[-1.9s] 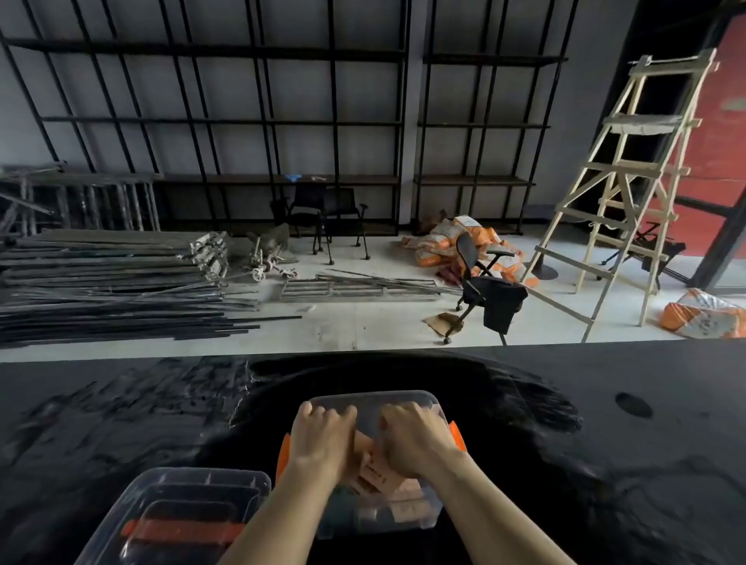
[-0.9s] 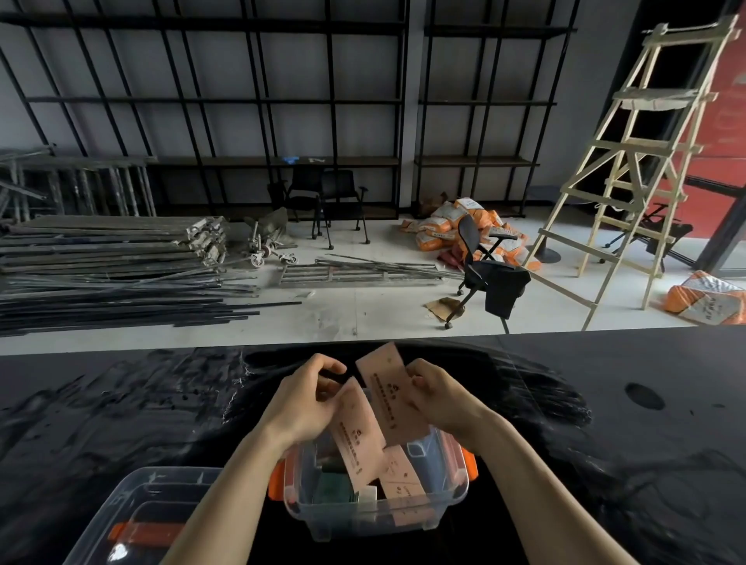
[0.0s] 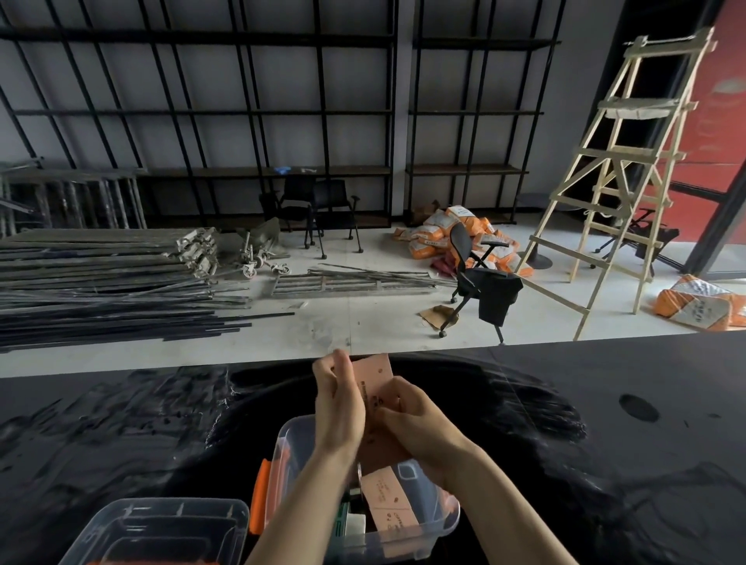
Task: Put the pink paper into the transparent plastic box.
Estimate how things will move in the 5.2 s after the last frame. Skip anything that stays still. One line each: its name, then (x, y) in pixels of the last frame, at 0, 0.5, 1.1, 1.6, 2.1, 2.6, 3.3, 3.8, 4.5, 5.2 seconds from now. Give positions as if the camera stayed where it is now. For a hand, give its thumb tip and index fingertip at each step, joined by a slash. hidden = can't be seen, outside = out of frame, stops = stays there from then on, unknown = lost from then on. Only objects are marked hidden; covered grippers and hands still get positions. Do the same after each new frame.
stack of pink papers: (375, 405) (410, 401) (410, 405) (383, 388) (375, 397) (381, 398) (375, 405) (386, 416) (404, 495) (404, 494)
pink paper slip: (389, 507) (400, 515) (383, 480) hidden hidden hidden hidden hidden hidden hidden
left hand: (340, 352)/(349, 360) (406, 497)/(378, 458) (374, 463)/(368, 432) (381, 375)/(394, 385) (373, 370)/(353, 351) (356, 371)/(355, 381) (336, 363)/(342, 369) (385, 418)/(382, 407) (396, 485)/(387, 481) (382, 454)/(379, 436)
right hand: (372, 413)/(366, 401) (406, 399)/(406, 395) (409, 397)/(408, 399) (388, 393)/(378, 382) (394, 424)/(380, 406) (394, 395)/(388, 384) (411, 380)/(409, 401) (438, 377)/(447, 404) (428, 421)/(423, 412) (427, 422)/(422, 413)

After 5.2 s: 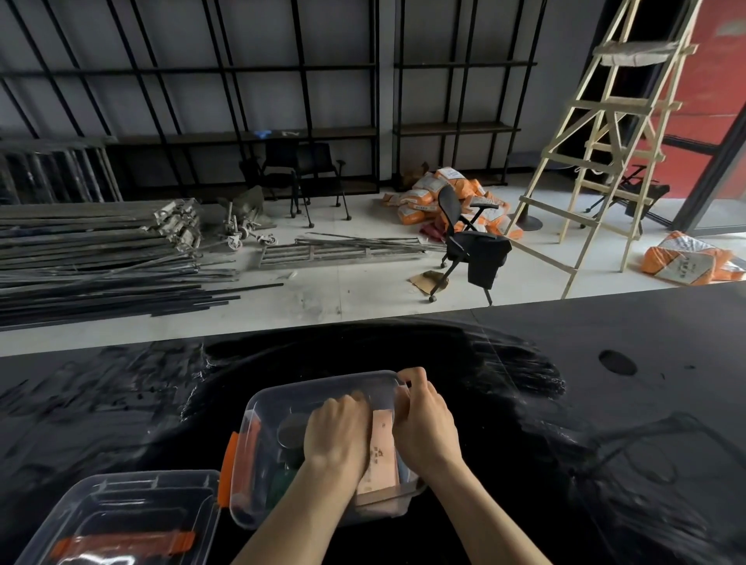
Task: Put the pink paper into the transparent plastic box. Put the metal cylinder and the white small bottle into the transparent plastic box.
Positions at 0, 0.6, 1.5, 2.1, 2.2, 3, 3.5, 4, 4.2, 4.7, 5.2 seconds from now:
stack of pink papers: (380, 456) (383, 455) (384, 455) (367, 465) stops
metal cylinder: (293, 433) (293, 433) (293, 433) (293, 433) (293, 433) (300, 467) (303, 454) (320, 437) (311, 434) (286, 434) (293, 432)
small white bottle: (328, 491) (328, 491) (328, 491) (328, 491) (328, 491) (328, 491) (328, 491) (328, 491) (328, 491) (328, 491) (309, 485)
left hand: (356, 419)/(354, 401) (362, 440)/(352, 413) (365, 438)/(357, 442) (358, 442)/(367, 426) (351, 448)/(360, 430) (301, 444)/(320, 420) (279, 438)/(304, 397) (314, 455)/(343, 396) (308, 432)/(302, 404) (280, 421)/(277, 376) (259, 414)/(265, 374)
right hand: (401, 385)/(397, 377) (398, 391)/(397, 374) (400, 384)/(398, 376) (397, 381)/(397, 365) (392, 385)/(391, 368) (375, 391)/(367, 368) (365, 453)/(359, 448) (351, 446)/(340, 439) (330, 435)/(330, 435) (307, 439)/(299, 455) (330, 484)/(330, 496)

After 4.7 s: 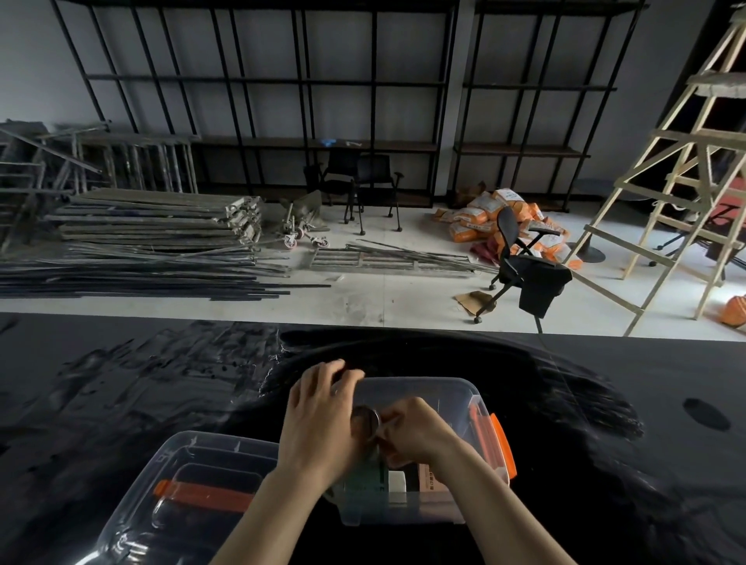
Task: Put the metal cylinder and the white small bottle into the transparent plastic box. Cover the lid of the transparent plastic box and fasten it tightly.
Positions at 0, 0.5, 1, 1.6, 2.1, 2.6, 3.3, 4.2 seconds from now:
transparent lid with orange handle: (200, 496) (200, 496) (200, 496) (200, 496) (211, 504) (197, 463) (406, 308) (412, 421)
small white bottle: (396, 485) (381, 475) (367, 466) (374, 462) stops
left hand: (365, 410)/(364, 368) (342, 401)/(350, 364) (343, 402)/(348, 363) (346, 397)/(349, 361) (188, 431)/(181, 413) (132, 448)/(104, 475) (315, 296)/(327, 306) (347, 408)/(337, 386)
right hand: (382, 432)/(376, 446) (402, 479)/(402, 491) (367, 472)/(382, 463) (373, 402)/(375, 437) (216, 481)/(244, 475) (225, 436)/(257, 418) (515, 280)/(492, 304) (473, 406)/(493, 406)

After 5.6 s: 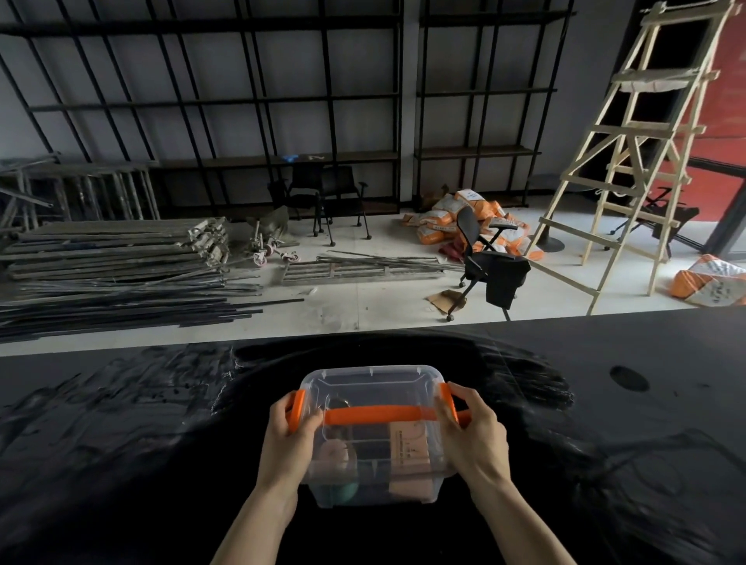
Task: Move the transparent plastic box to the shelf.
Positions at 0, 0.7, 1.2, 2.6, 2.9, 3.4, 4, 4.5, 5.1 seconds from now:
transparent plastic box with orange latches: (373, 446) outside hidden hidden hidden hidden hidden hidden hidden
transparent lid with orange handle: (373, 415) outside hidden hidden hidden hidden hidden hidden hidden
left hand: (322, 406)/(305, 389) (686, 524)/(651, 459) unknown
right hand: (440, 385)/(448, 381) outside unknown

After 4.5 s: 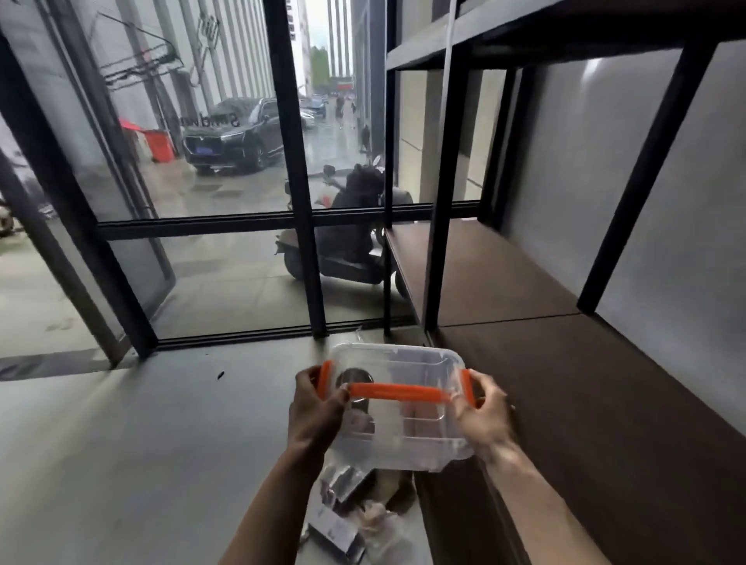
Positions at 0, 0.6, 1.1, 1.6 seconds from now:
transparent plastic box with orange latches: (395, 416) (620, 419) (624, 479) (618, 480)
transparent lid with orange handle: (396, 394) (631, 407) (637, 474) (632, 473)
left hand: (352, 381)/(326, 368) (600, 369)/(582, 362) (611, 436)/(601, 414) (608, 425)/(607, 409)
right hand: (450, 391)/(465, 372) (693, 435)/(739, 451) (689, 511)/(742, 557) (680, 525)/outside

